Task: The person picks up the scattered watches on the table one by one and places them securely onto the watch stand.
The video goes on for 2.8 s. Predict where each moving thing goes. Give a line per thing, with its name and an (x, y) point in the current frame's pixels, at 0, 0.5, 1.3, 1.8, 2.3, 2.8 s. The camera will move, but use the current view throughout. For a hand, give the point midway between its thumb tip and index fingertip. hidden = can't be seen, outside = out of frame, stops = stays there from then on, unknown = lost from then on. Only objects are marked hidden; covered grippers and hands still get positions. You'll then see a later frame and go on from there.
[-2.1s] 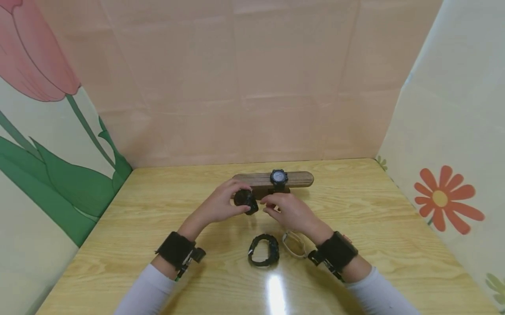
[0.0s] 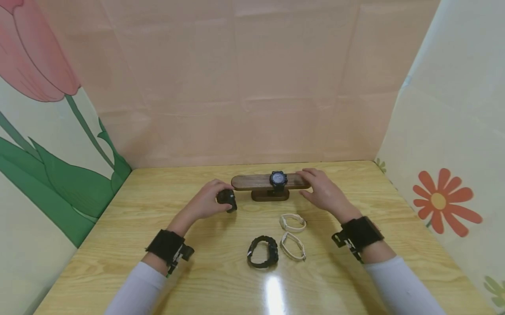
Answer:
black sports watch: (226, 199) (224, 194) (228, 185) (231, 183) (234, 183) (236, 183)
left hand: (246, 198) (244, 193) (246, 185) (250, 183) (252, 183) (254, 183)

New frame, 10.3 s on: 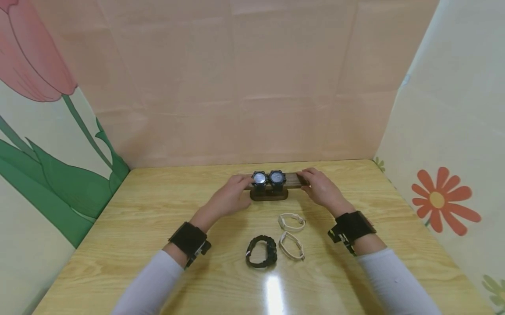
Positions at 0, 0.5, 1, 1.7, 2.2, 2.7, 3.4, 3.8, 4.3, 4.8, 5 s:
white watch: (292, 222) (292, 222) (292, 222) (292, 222) (292, 222) (292, 222) (293, 222) (293, 222) (282, 218) (277, 218) (277, 214)
left hand: (266, 191) (271, 200) (277, 209) (287, 213) (294, 217) (301, 219) (303, 222) (302, 221) (296, 217) (290, 218) (291, 215)

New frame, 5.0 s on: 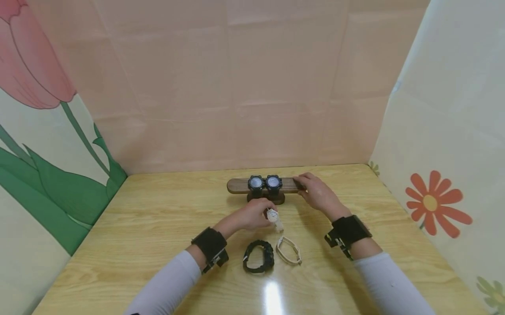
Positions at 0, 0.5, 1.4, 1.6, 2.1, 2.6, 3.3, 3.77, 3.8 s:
white watch: (274, 218) (277, 214) (268, 209) (268, 209) (269, 211) (269, 214) (275, 210) (285, 202) (287, 202)
left hand: (288, 219) (292, 216) (280, 209) (284, 208) (283, 210) (286, 211) (283, 203) (267, 194) (267, 193)
right hand: (309, 185) (309, 185) (294, 188) (288, 200) (282, 206) (282, 211) (288, 207) (297, 200) (298, 199)

